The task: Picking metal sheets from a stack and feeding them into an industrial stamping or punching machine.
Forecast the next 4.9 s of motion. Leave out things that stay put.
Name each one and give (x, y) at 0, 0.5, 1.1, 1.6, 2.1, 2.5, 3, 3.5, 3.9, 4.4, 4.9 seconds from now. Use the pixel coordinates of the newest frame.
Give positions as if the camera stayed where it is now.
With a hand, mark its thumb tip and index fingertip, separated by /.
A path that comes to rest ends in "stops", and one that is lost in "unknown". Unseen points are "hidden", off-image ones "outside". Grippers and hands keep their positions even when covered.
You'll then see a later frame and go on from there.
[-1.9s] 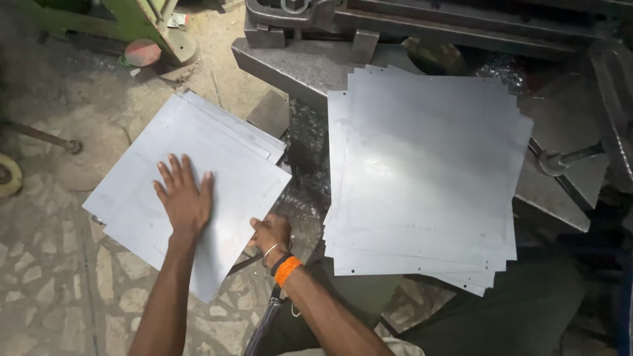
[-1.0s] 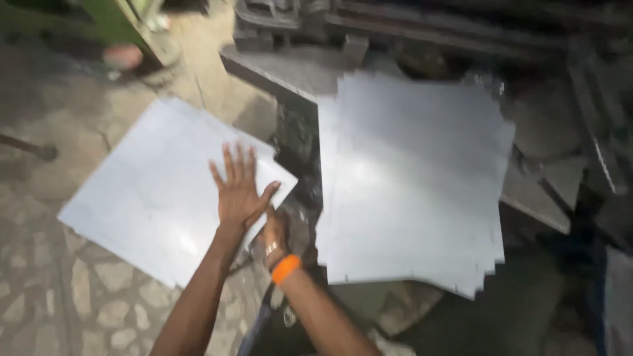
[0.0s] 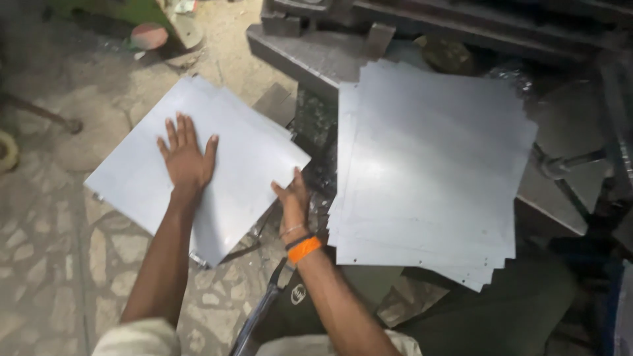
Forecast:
grey metal sheet: (213, 173) (213, 172) (200, 170) (196, 166) (189, 156) (192, 155) (197, 157) (200, 153) (197, 154) (198, 151) (198, 158)
left hand: (217, 137)/(188, 120) (216, 177)/(202, 145) (205, 257)/(211, 249) (214, 214)/(204, 170) (201, 170)/(162, 165) (220, 179)/(216, 154) (247, 227)/(248, 220) (250, 221)/(248, 219) (252, 130)/(251, 108) (265, 109)/(256, 90) (265, 114)/(256, 99)
right hand: (271, 182)/(298, 168) (250, 213)/(258, 214) (249, 201)/(256, 199) (243, 200)/(266, 188) (257, 198)/(274, 184) (259, 218)/(253, 215) (272, 206)/(264, 204) (269, 207)/(263, 207) (252, 217)/(255, 215) (253, 217)/(248, 209) (239, 228)/(233, 222)

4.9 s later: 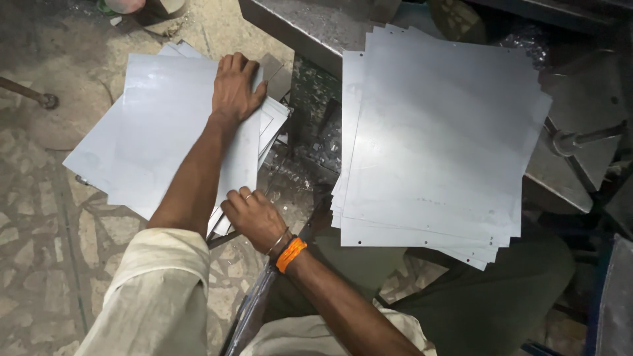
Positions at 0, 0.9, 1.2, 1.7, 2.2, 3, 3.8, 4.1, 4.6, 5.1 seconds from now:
grey metal sheet: (188, 132) (180, 162) (188, 174) (250, 133) (447, 100) (451, 89) (458, 88) (455, 90) (444, 96) (419, 151)
left hand: (264, 82)/(253, 65) (248, 122)/(238, 79) (250, 177)/(218, 148) (191, 105)/(177, 99) (413, 88)/(407, 61) (439, 55)/(432, 38) (446, 53)/(441, 37) (445, 53)/(439, 34) (361, 64)/(391, 69) (350, 147)/(378, 132)
right hand: (237, 212)/(230, 206) (245, 194)/(260, 188) (228, 188)/(253, 187) (309, 152)/(322, 114) (575, 151)/(602, 114) (589, 115)/(576, 110) (576, 133)/(579, 110) (592, 119)/(586, 103) (574, 121)/(589, 106) (549, 136)/outside

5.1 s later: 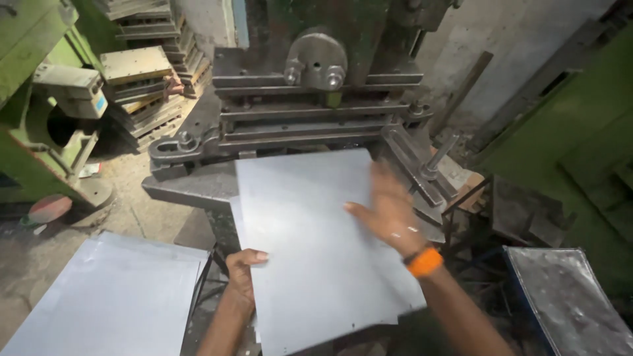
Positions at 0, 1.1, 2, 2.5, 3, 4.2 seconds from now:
grey metal sheet: (318, 242) (328, 189) (325, 182) (300, 248) (329, 294) (329, 294)
grey metal sheet: (109, 305) (109, 305) (109, 305) (109, 305) outside (332, 197)
left hand: (255, 263)/(274, 243) (279, 178)/(272, 169) (281, 170)/(272, 159) (242, 226)/(211, 198) (100, 340)/(54, 340) (277, 194)/(269, 188)
right hand: (345, 207)/(374, 165) (396, 200)/(394, 188) (393, 194)/(391, 183) (377, 243)/(388, 216) (163, 354)/(186, 344) (389, 198)/(387, 185)

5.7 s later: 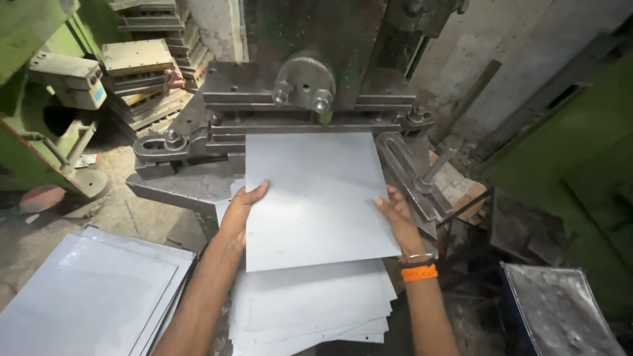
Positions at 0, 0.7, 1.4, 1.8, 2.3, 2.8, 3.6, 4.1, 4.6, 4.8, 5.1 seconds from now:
grey metal sheet: (316, 198) (309, 247) (319, 195) (322, 193) (321, 191) (325, 187) (311, 249) stops
grey metal sheet: (87, 302) (87, 302) (87, 302) (87, 302) (87, 302) (87, 302) (87, 302) (95, 337) (120, 307) (226, 262) (309, 205)
left hand: (263, 186)/(262, 184) (266, 268)/(270, 226) (262, 172)/(258, 161) (265, 170)/(262, 160) (265, 165)/(262, 156) (269, 164)/(264, 152) (150, 226)/(105, 209) (154, 316)/(114, 312) (87, 301)/(83, 297) (161, 284)/(153, 256) (253, 210)/(248, 191)
right hand: (379, 199)/(384, 188) (327, 215)/(349, 212) (388, 190)/(395, 173) (395, 185)/(390, 181) (391, 183)/(388, 179) (381, 178)/(390, 170) (162, 314)/(172, 278) (165, 351)/(178, 331) (176, 305)/(189, 276) (317, 244)/(323, 227) (378, 209)/(385, 193)

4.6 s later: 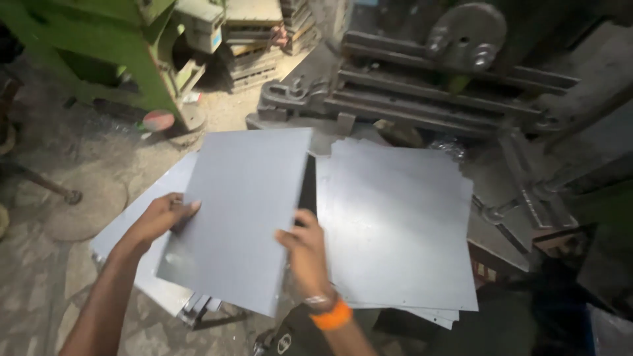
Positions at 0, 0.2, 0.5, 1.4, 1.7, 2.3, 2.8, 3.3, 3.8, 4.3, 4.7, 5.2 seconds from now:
grey metal sheet: (235, 216) (334, 205) (419, 176) (420, 165) (424, 163) (415, 165) (374, 239) (406, 182) (417, 168) (414, 167) (411, 175) (390, 224)
left hand: (194, 206)/(188, 203) (260, 211)/(257, 185) (361, 168)/(358, 150) (368, 147)/(364, 135) (372, 145)/(366, 132) (356, 143)/(355, 142) (320, 228)/(355, 231) (361, 158)/(354, 151) (385, 138)/(372, 129) (385, 133)/(372, 124) (375, 149)/(367, 143) (197, 150)/(185, 133)
right hand: (276, 230)/(289, 210) (412, 219)/(418, 206) (480, 205)/(489, 192) (490, 193)/(487, 185) (485, 199)/(481, 187) (486, 180)/(486, 176) (425, 197)/(419, 153) (492, 209)/(493, 192) (500, 191)/(495, 186) (494, 188)/(492, 183) (487, 209)/(486, 205) (297, 242)/(295, 221)

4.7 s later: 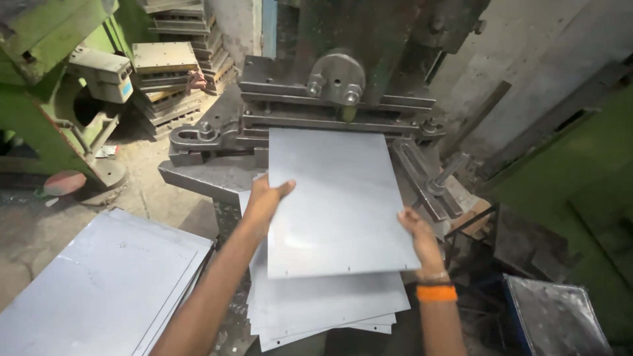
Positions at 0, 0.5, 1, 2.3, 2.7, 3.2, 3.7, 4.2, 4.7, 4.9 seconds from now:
grey metal sheet: (336, 198) (327, 249) stops
grey metal sheet: (104, 287) (104, 287) (92, 328) (87, 316) (113, 321) (113, 320) (84, 316) (96, 322) (106, 320) (105, 322)
left hand: (292, 183)/(286, 177) (102, 218)/(84, 203) (162, 325)/(124, 319) (217, 277)/(196, 246) (147, 240)/(107, 218) (202, 265)/(182, 240) (106, 263)/(81, 241) (216, 269)/(191, 245) (202, 284)/(181, 262) (201, 284)/(182, 261)
right hand: (403, 217)/(404, 213) (222, 295)/(218, 273) outside (197, 311)/(190, 314) (206, 315)/(212, 309) (195, 331)/(207, 315) (199, 330)/(198, 316) (214, 313)/(209, 317) (196, 330)/(203, 320) (200, 324)/(205, 319)

